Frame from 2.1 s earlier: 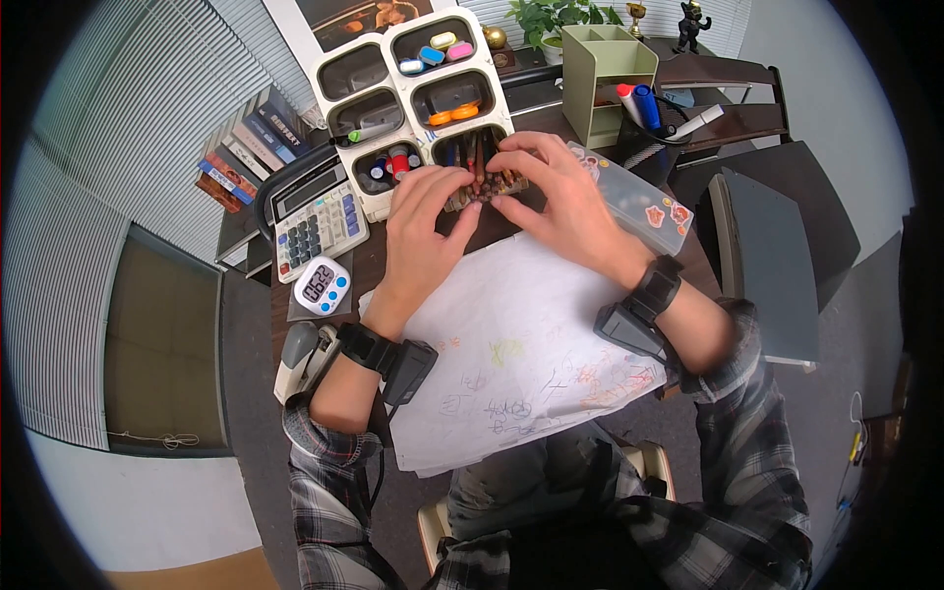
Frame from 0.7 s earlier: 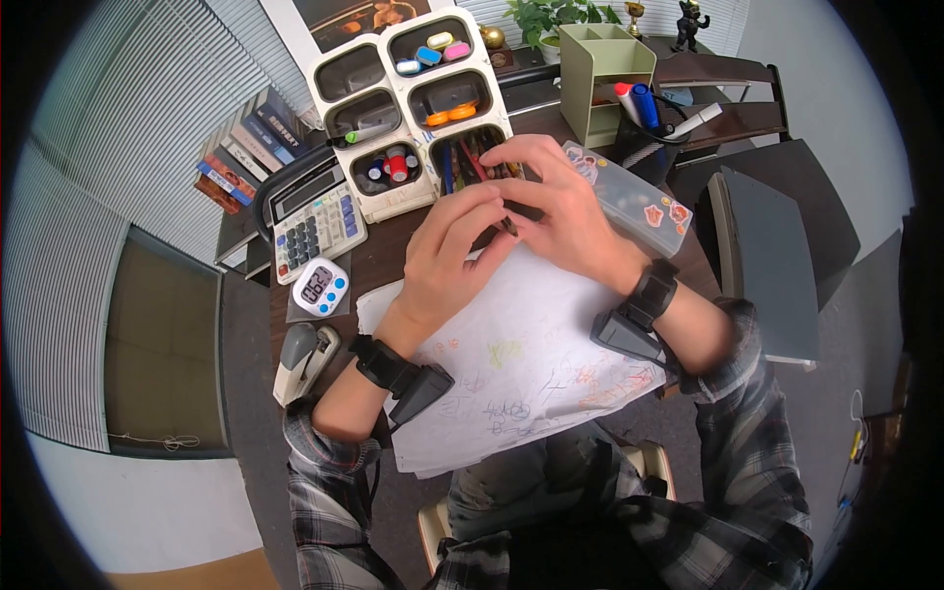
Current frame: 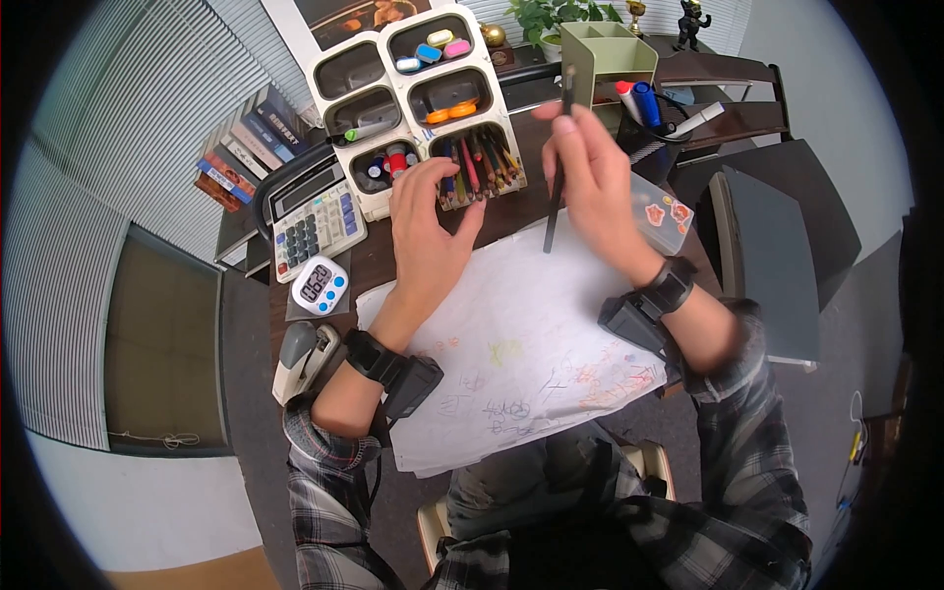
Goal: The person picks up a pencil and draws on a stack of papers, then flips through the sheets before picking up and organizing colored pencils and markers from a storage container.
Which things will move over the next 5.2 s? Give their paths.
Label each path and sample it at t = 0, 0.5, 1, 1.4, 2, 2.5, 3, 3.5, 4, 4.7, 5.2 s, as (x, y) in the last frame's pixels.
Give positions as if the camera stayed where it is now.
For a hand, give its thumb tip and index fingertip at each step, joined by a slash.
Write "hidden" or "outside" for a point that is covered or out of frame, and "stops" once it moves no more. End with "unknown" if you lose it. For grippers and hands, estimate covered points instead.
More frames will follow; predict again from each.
black pencil: (559, 162) (548, 153) (547, 150) (546, 149) (557, 154) (554, 149) (548, 147) (533, 142) (524, 145) (534, 136) (518, 159)
left hand: (471, 202)/(453, 168) (466, 202)/(455, 174) (467, 205)/(459, 175) (467, 202)/(459, 172) (469, 201)/(464, 175) (468, 201)/(452, 180) (466, 201)/(446, 175) (455, 201)/(444, 175) (450, 195)/(450, 171) stops
right hand: (564, 121)/(544, 119) (546, 136)/(550, 137) (554, 132)/(556, 129) (565, 127)/(560, 128) (564, 124)/(556, 129) (562, 126)/(555, 131) (573, 119)/(557, 124) (551, 130)/(546, 123) (538, 140)/(537, 135) (538, 140)/(535, 131) (520, 166)/(510, 143)

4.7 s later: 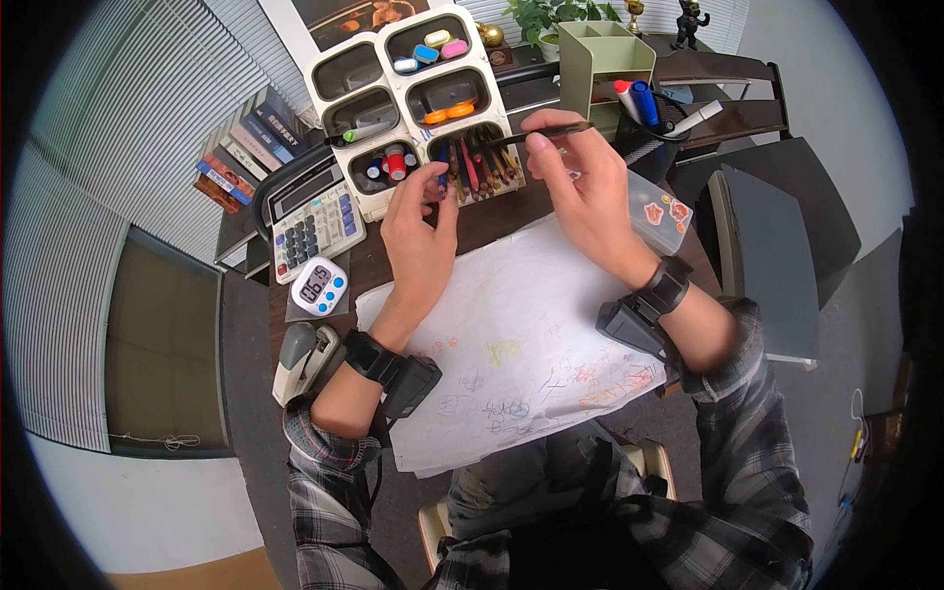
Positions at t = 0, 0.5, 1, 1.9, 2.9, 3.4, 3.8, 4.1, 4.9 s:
black pencil: (531, 136) (516, 159) hidden hidden hidden hidden hidden hidden hidden
left hand: (450, 189)/(440, 167) (448, 192)/(439, 167) (449, 193)/(439, 168) (436, 193)/(431, 167) (433, 194)/(422, 170) (449, 197)/(434, 170) (458, 203)/(445, 207) (463, 203)/(456, 201) (462, 202)/(456, 198)
right hand: (535, 140)/(532, 130) (517, 166)/(507, 143) (502, 181)/(501, 149) (512, 174)/(504, 156) (517, 192)/(509, 154) (504, 198)/(507, 153) (505, 189)/(520, 169) (503, 186)/(511, 184) (515, 186)/(506, 159)

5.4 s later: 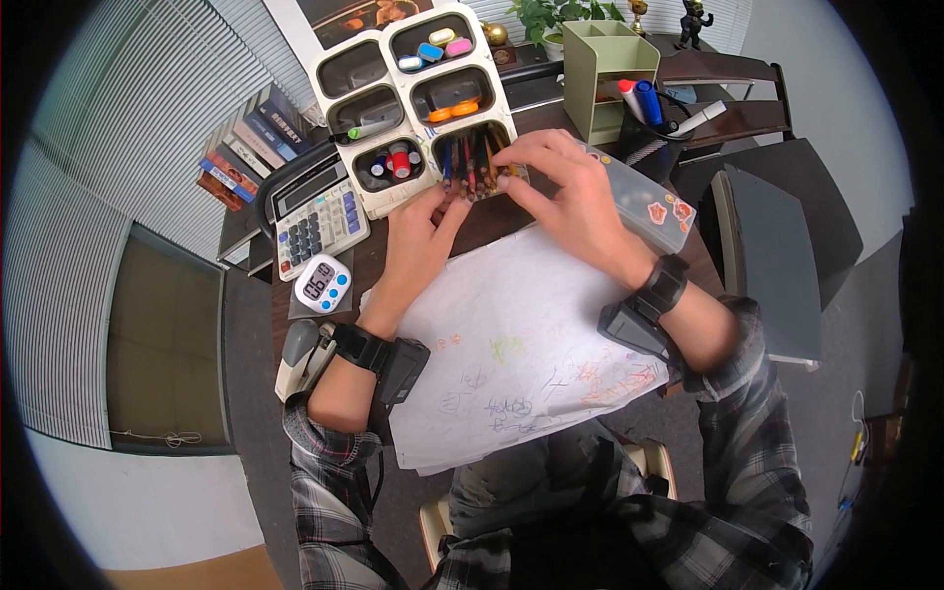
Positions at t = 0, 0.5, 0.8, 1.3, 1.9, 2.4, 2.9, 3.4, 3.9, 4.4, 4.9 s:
dark brown pencil with a gray end: (501, 165) (562, 109) (571, 114) (568, 180) (570, 143) (536, 131) hidden hidden hidden hidden hidden
right hand: (510, 183)/(506, 162) (610, 79)/(589, 64) (625, 71)/(594, 57) (566, 108)/(533, 102) (611, 83)/(597, 80) (565, 122)/(561, 104) (517, 195)/(504, 149) (498, 205)/(495, 168) (502, 191)/(501, 164) (504, 190)/(502, 162) (503, 195)/(499, 174)

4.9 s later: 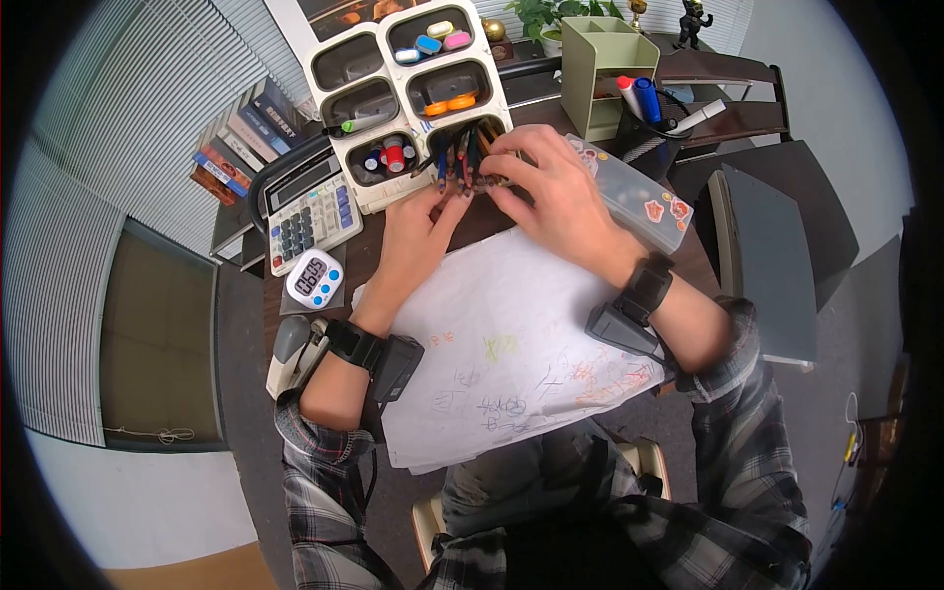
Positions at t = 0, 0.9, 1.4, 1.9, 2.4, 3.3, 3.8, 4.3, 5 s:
gray pencil with a black end: hidden (552, 182) (611, 156) (631, 171) (592, 172) (582, 183) (583, 184) (581, 187) (578, 192)
left hand: (462, 196)/(457, 200) (459, 198)/(458, 195) (461, 196)/(458, 197) (462, 196)/(452, 196) (468, 197)/(443, 193) (456, 193)/(437, 182) (443, 184)/(434, 156) (448, 184)/(451, 154) (454, 188)/(465, 157)
right hand: (498, 190)/(495, 168) (574, 105)/(569, 84) (549, 115)/(523, 115) (540, 127)/(526, 146) (539, 132)/(531, 141) (531, 146)/(529, 146) (531, 148)/(529, 147) stops

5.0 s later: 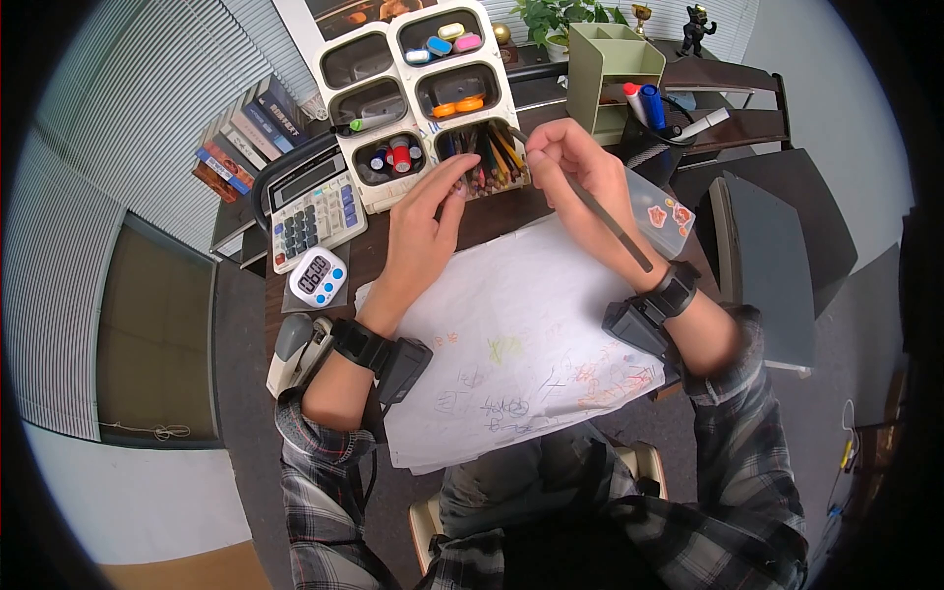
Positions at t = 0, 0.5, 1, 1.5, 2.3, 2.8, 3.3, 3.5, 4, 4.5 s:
gray pencil with a black end: (584, 196) (579, 193) (566, 187) (553, 181) (542, 166) (533, 167) (526, 162) (532, 159) (526, 158) (524, 147)
left hand: (461, 189)/(473, 159) (475, 202)/(481, 161) (487, 208)/(479, 172) (486, 203)/(481, 183) (491, 210)/(502, 193) (494, 213)/(494, 199) (492, 211)/(486, 195) (489, 209)/(492, 190) (485, 204)/(496, 182) (479, 199)/(481, 179)
right hand: (535, 156)/(536, 154) (525, 164)/(520, 152) (527, 164)/(522, 151) (527, 169)/(530, 155) (527, 168)/(528, 145) (521, 174)/(524, 153) (522, 170)/(526, 152) (527, 163)/(530, 145) (523, 167)/(524, 148) (529, 159)/(526, 144)

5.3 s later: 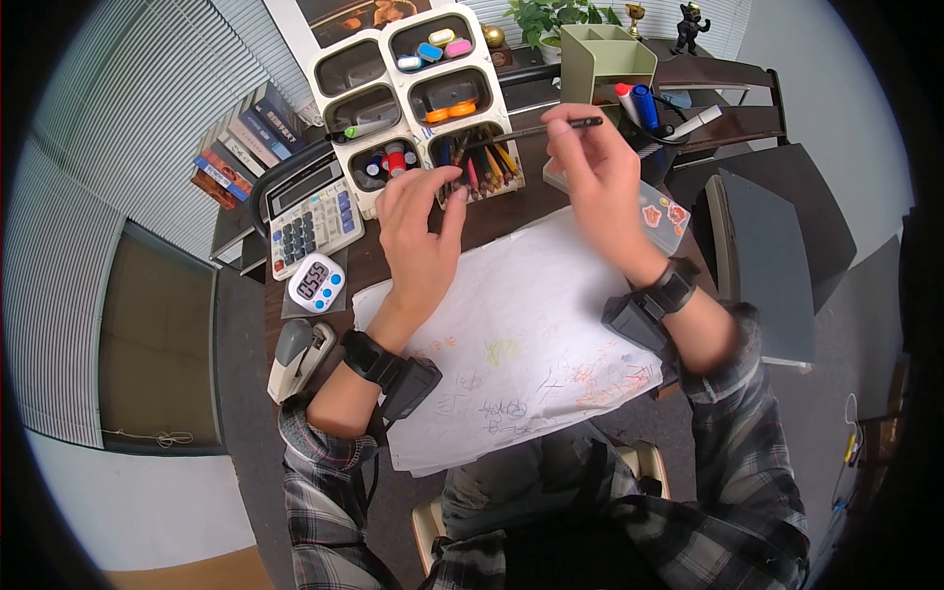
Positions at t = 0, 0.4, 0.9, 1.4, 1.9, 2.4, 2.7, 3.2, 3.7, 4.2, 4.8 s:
gray pencil with a black end: (531, 133) (542, 127) (536, 140) (532, 144) (525, 152) (520, 162) (564, 168) (537, 255) (528, 267) (524, 264) (507, 238)
left hand: (455, 192)/(452, 175) (458, 192)/(456, 171) (455, 193)/(454, 169) (450, 192)/(450, 170) (461, 195)/(454, 174) (466, 196)/(456, 183) (429, 187)/(425, 170) (409, 212)/(436, 237) (442, 226)/(457, 260) (456, 238)/(464, 258) (459, 242)/(465, 254)
right hand: (551, 131)/(546, 125) (586, 107)/(573, 116) (586, 111)/(575, 127) (584, 116)/(573, 128) (587, 119)/(573, 128) (557, 122)/(547, 145) (542, 143)/(522, 170) (477, 275)/(478, 288) (465, 300)/(475, 309) (470, 304)/(470, 305) (473, 293)/(469, 292)

